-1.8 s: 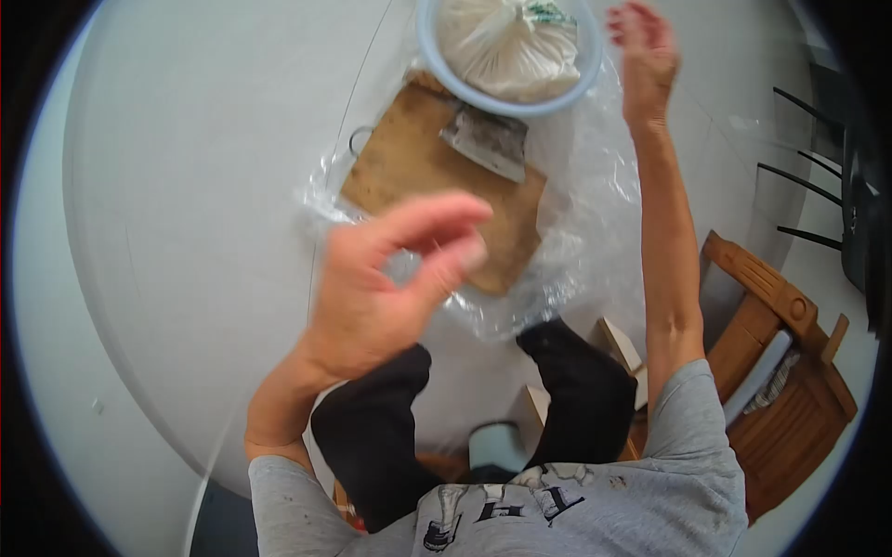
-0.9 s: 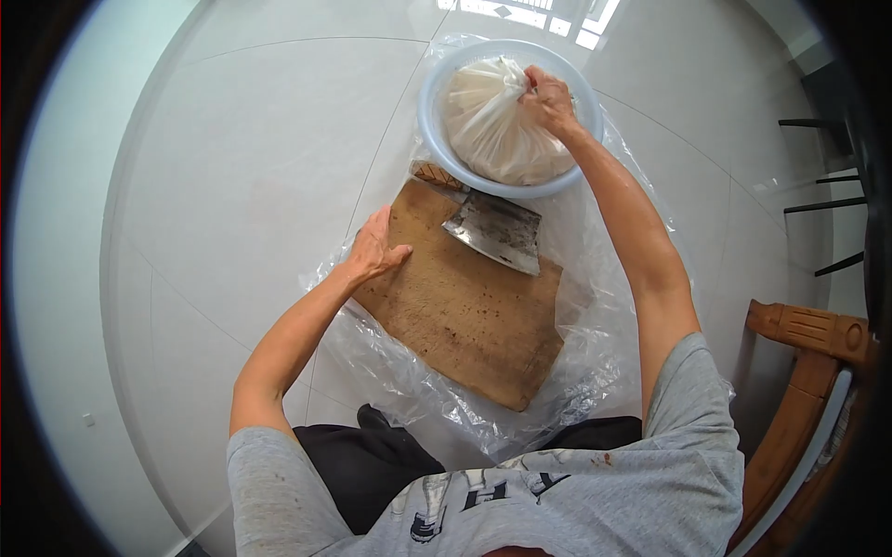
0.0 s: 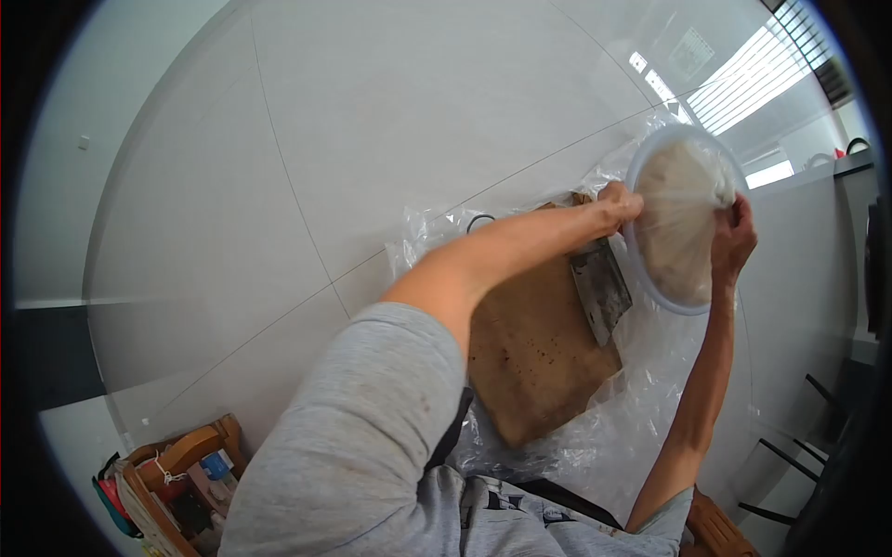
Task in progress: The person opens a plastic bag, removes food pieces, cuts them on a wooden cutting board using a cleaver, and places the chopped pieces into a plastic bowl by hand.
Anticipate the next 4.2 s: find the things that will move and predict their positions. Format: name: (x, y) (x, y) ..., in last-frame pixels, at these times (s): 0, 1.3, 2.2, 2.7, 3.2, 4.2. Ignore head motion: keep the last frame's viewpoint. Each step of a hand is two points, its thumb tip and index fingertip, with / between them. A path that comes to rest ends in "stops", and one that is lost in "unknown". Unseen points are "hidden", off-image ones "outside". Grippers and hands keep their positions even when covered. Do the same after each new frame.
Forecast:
light blue plastic colander bowl: (686, 220) (415, 167) stops
white plastic bag of food with green print: (683, 220) (418, 156) stops
cleaver with wooden handle: (598, 283) (598, 283) (598, 283) (598, 283) (592, 267) (576, 390)
clear plastic sheet: (613, 376) (613, 376) (624, 349) (599, 358) (618, 300) (618, 300)
left hand: (638, 212)/(632, 207) (443, 233)/(454, 221) (578, 149)/(568, 150) (595, 129)/(590, 120) (567, 199)/(583, 199) (521, 470)/(540, 457)
right hand: (721, 200)/(727, 191) (640, 329)/(653, 290) (674, 383)/(684, 346) (703, 377)/(704, 342) (541, 467)/(589, 433) (577, 414)/(565, 410)

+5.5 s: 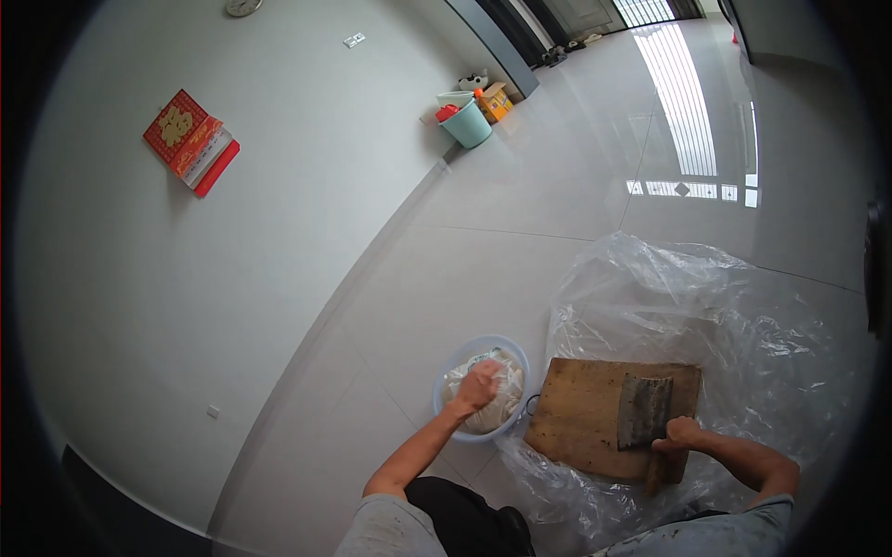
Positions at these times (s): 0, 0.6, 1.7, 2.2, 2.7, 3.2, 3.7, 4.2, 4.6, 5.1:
light blue plastic colander bowl: (482, 389) (482, 389) (482, 389) (482, 389) (482, 389) (487, 391) (477, 424) stops
white plastic bag of food with green print: (485, 390) (486, 390) (484, 391) (484, 391) (484, 391) (484, 391) (486, 423) (477, 429) (478, 427) (467, 430)
left hand: (498, 380)/(500, 365) (472, 394)/(469, 384) (485, 434)/(485, 426) (493, 509)/(500, 505) (512, 511)/(523, 508) (464, 503)/(473, 502) (444, 429)/(443, 422) (426, 411)/(429, 406) (453, 415)/(449, 420) (406, 409)/(412, 415)
right hand: (652, 449)/(674, 443) (549, 402)/(552, 393) (561, 384)/(557, 379) (564, 408)/(555, 381) (569, 403)/(551, 377) (516, 404)/(522, 405) (507, 422)/(525, 421) (445, 398)/(448, 407) (450, 408)/(454, 408) (445, 419)/(450, 415)

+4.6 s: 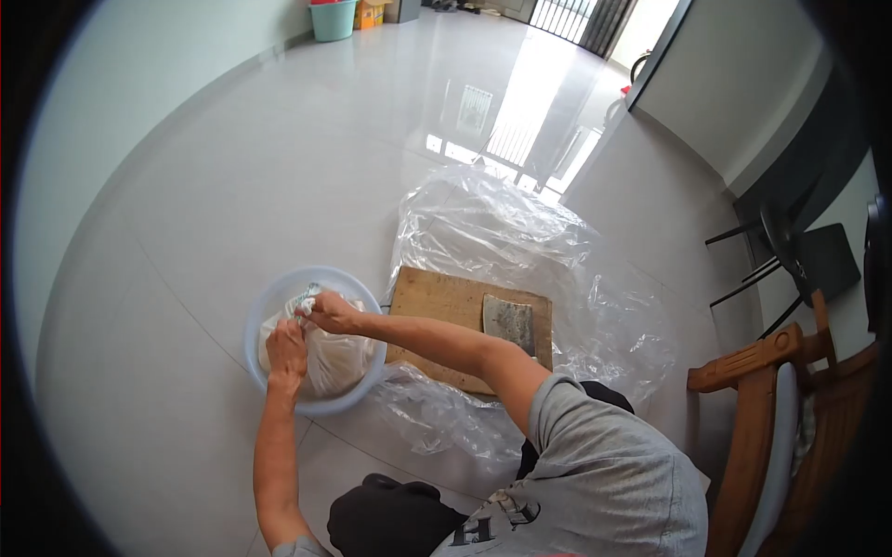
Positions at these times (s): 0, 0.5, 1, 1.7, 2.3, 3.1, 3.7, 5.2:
white plastic bag of food with green print: (321, 344) (315, 347) (318, 344) (319, 346) (317, 345) (321, 357) (314, 377) (322, 351)
left hand: (301, 326)/(294, 333) (252, 316)/(260, 325) (292, 340)/(281, 328) (285, 338)/(287, 332) (277, 337)/(273, 321) (328, 431)/(332, 424) outside (329, 327)/(329, 312)
right hand: (301, 315)/(302, 316) (296, 331)/(296, 326) (302, 325)/(297, 322) (301, 335)/(298, 327) (316, 316)/(308, 304) (391, 327)/(383, 318) (351, 330)/(337, 316) (346, 324)/(341, 313)

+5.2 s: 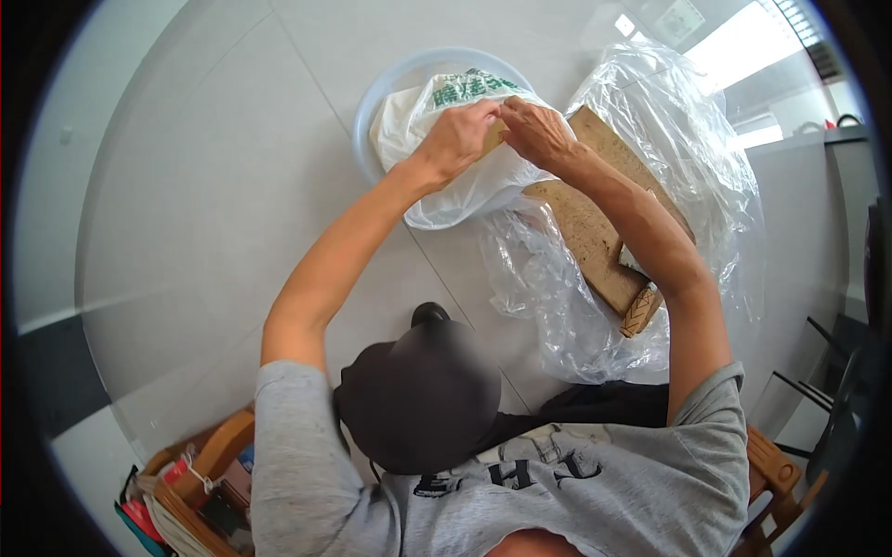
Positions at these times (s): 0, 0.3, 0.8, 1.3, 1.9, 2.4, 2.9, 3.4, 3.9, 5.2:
white plastic bag of food with green print: (457, 146) (447, 126) (446, 121) (464, 120) (458, 128) (460, 122) (460, 122) (460, 122) (460, 122) (456, 102)
left hand: (491, 122)/(497, 106) (391, 145)/(410, 78) (424, 128)/(428, 96) (467, 181)/(480, 160) (448, 184)/(460, 161) (498, 350)/(524, 302) (441, 360)/(459, 330) (415, 469)/(440, 448) (400, 328)/(349, 275) (377, 122)/(368, 117)
right hand: (506, 130)/(505, 116) (513, 128)/(498, 69) (532, 132)/(519, 110) (577, 279)/(608, 270) (558, 263)/(559, 230) (671, 371)/(664, 317) (727, 400)/(720, 384) (720, 458)/(712, 447) (615, 309)/(622, 276) (509, 98)/(508, 96)

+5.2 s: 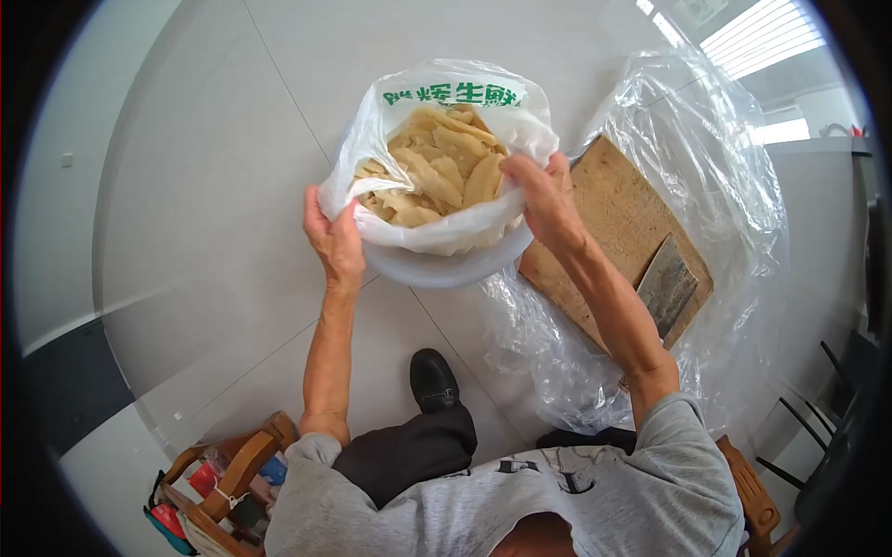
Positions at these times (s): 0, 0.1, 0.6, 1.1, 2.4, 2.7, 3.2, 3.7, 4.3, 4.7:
white plastic bag of food with green print: (439, 160) (438, 160) (583, 218) (681, 324) (685, 321) (684, 313) (674, 302) (765, 361) (760, 355) (741, 340)
left hand: (349, 191)/(339, 185) (334, 185)/(323, 180) (389, 192)/(367, 153) (622, 351)/(634, 330) (638, 202)/(621, 165) (627, 324)/(635, 274) (598, 260)/(598, 255) (729, 291)/(727, 288) (760, 286)/(760, 280) (738, 312)/(759, 304)
right hand: (503, 160)/(503, 153) (510, 146)/(507, 144) (705, 216)/(695, 193) (723, 329)/(722, 316) (704, 399)/(744, 345) (691, 353)/(728, 324) (718, 353)/(723, 342) (823, 414)/(815, 415) (769, 412)/(774, 407) (748, 381)/(764, 368)

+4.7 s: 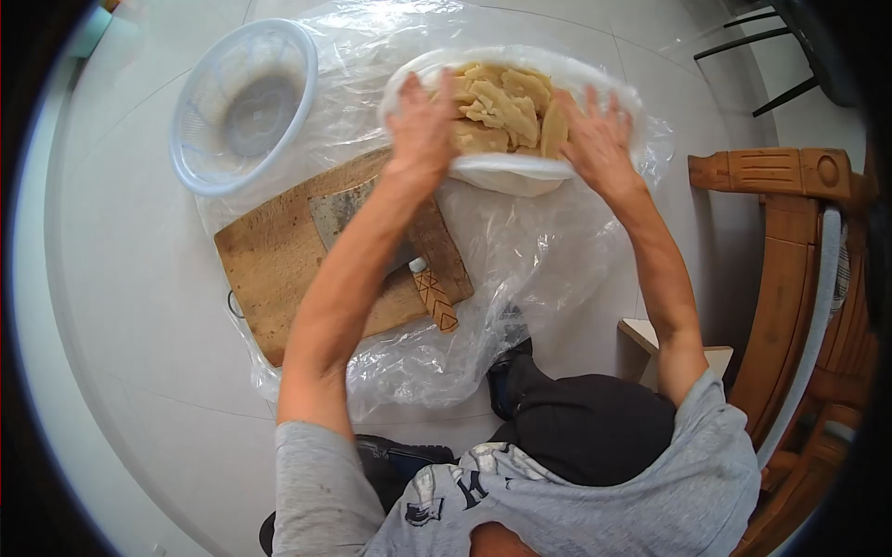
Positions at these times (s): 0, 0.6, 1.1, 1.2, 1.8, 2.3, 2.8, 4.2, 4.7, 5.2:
cleaver with wooden handle: (379, 237) (379, 237) (379, 237) (373, 241) (382, 243) (405, 255) (403, 265) (405, 261) (424, 249) (441, 237)
pale yellow food piece: hidden hidden (404, 143) (333, 184) (310, 242) (320, 242) (325, 252) (334, 264) (351, 240) (363, 253)
pale yellow food strip: hidden hidden hidden hidden hidden hidden hidden (282, 263) (279, 303) (279, 303)
left hand: (443, 124)/(445, 86) (502, 124)/(526, 105) (404, 164)/(400, 135) (336, 207)/(328, 178) (309, 256)/(293, 240) (309, 251)/(302, 238) (323, 259)/(313, 248) (288, 265)/(286, 259) (342, 235)/(327, 213) (360, 261)/(341, 249)
right hand: (570, 133)/(562, 99) (535, 181)/(523, 174) (422, 306)/(424, 254) (425, 310)/(425, 249) (422, 274)/(423, 256) (445, 291)/(446, 276) (447, 295)/(447, 281) (449, 280)/(458, 267) (470, 277)/(470, 263) (485, 262)/(494, 247)

